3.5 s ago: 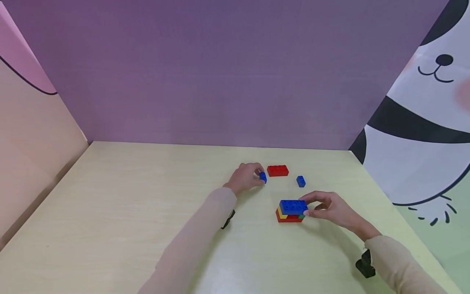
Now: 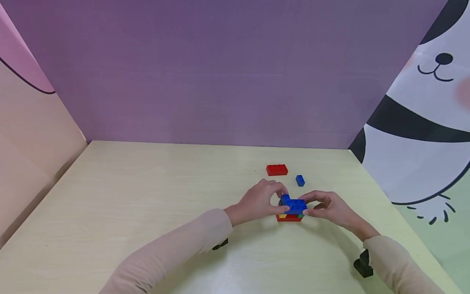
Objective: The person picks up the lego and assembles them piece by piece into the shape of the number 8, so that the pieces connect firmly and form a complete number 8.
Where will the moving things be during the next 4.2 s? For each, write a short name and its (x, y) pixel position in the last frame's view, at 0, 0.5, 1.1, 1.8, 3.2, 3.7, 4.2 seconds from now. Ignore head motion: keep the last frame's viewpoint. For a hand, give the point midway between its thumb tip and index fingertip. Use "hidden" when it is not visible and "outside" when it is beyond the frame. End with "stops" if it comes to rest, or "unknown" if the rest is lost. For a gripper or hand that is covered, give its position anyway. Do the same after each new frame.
right hand: (308, 203) (308, 203) (308, 203) (309, 203) (310, 201) (314, 190) (312, 180)

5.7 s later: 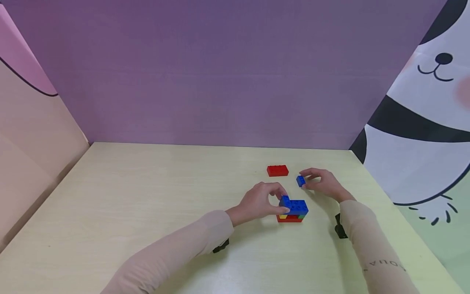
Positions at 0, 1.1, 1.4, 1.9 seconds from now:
right hand: (307, 178) (310, 182) (311, 185) (310, 188)

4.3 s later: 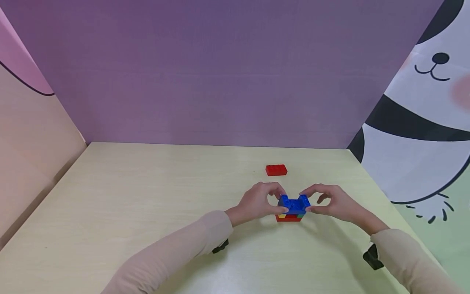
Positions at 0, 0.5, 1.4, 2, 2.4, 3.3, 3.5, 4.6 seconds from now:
left hand: (293, 202) (293, 202) (294, 202) (293, 202) (294, 202) (280, 195) (279, 191) (274, 168)

